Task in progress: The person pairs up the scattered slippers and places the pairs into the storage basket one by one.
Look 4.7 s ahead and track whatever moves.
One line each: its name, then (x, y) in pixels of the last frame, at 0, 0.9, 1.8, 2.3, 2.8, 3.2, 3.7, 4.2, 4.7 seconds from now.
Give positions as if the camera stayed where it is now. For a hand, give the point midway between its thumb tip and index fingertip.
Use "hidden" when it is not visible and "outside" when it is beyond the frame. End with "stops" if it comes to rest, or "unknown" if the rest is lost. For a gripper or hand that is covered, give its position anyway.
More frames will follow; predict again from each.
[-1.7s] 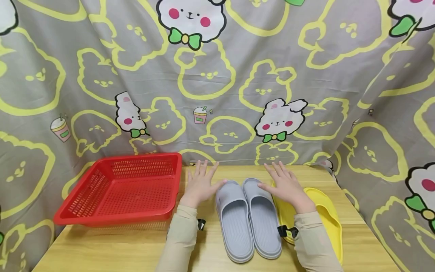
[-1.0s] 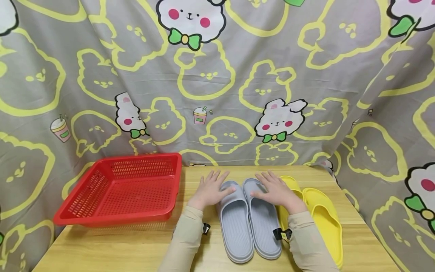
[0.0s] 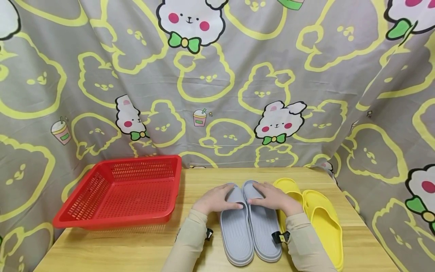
grey slipper: (235, 223) (235, 222) (228, 211) (224, 203) (222, 197) (220, 192) (216, 187) (212, 183) (208, 177)
grey slipper: (262, 221) (262, 221) (260, 212) (260, 204) (260, 199) (262, 193) (263, 188) (265, 183) (267, 179)
left hand: (239, 196) (238, 197) (230, 186) (226, 180) (221, 175) (216, 170) (211, 166) (206, 164) (199, 161)
right hand: (252, 193) (251, 193) (253, 187) (256, 182) (260, 178) (265, 173) (270, 169) (275, 165) (280, 163)

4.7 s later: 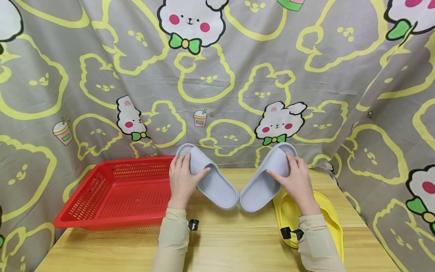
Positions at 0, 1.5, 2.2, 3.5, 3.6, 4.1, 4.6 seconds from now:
grey slipper: (208, 178) (206, 170) (207, 169) (215, 170) (216, 170) (219, 172) (221, 172)
grey slipper: (267, 179) (263, 175) (260, 175) (256, 177) (256, 177) (260, 176) (261, 175)
right hand: (280, 164) (279, 164) (275, 164) (268, 167) (269, 167) (273, 166) (275, 165)

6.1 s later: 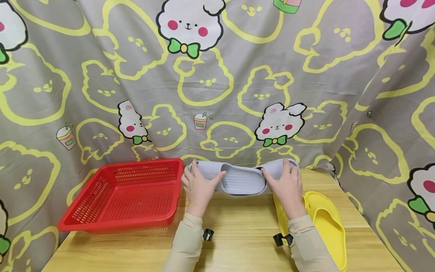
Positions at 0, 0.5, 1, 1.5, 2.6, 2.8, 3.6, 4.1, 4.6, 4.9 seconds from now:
grey slipper: (226, 178) (226, 179) (224, 178) (226, 179) (230, 180) (235, 179) (245, 177) (245, 178) (246, 181) (245, 182)
grey slipper: (265, 175) (265, 175) (267, 174) (266, 174) (265, 175) (268, 175) (275, 176) stops
left hand: (209, 166) (209, 167) (207, 166) (209, 168) (216, 169) (220, 169) (222, 177) (223, 179) (230, 184) (229, 187)
right hand: (276, 165) (275, 166) (278, 165) (276, 166) (273, 167) (278, 166) (289, 164) stops

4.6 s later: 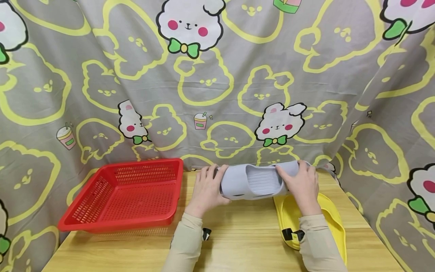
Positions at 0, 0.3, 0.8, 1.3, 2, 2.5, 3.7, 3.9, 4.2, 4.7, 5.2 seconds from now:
grey slipper: (246, 181) (245, 182) (243, 182) (245, 181) (244, 180) (247, 181) (236, 176) (235, 175) stops
grey slipper: (276, 178) (275, 179) (273, 178) (272, 178) (267, 178) (267, 179) (261, 173) (260, 173) (259, 176) stops
left hand: (230, 184) (229, 187) (228, 189) (229, 187) (229, 185) (233, 186) (221, 180) stops
right hand: (291, 164) (290, 164) (285, 166) (283, 167) (278, 169) (279, 169) (270, 168) (269, 172) (268, 180) stops

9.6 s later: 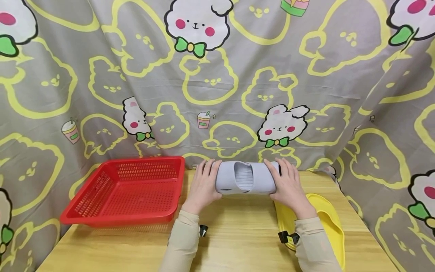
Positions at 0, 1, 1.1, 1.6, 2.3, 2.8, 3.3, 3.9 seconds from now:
grey slipper: (237, 177) (225, 170) (222, 168) (211, 165) (192, 160) (176, 158) (169, 158) (163, 161)
grey slipper: (256, 178) (246, 169) (243, 168) (233, 164) (215, 159) (201, 155) (194, 156) (186, 159)
left hand: (221, 179) (209, 173) (206, 172) (195, 168) (175, 164) (158, 162) (151, 162) (143, 165)
right hand: (269, 179) (262, 174) (262, 174) (256, 177) (240, 187) (229, 194) (215, 198) (194, 211)

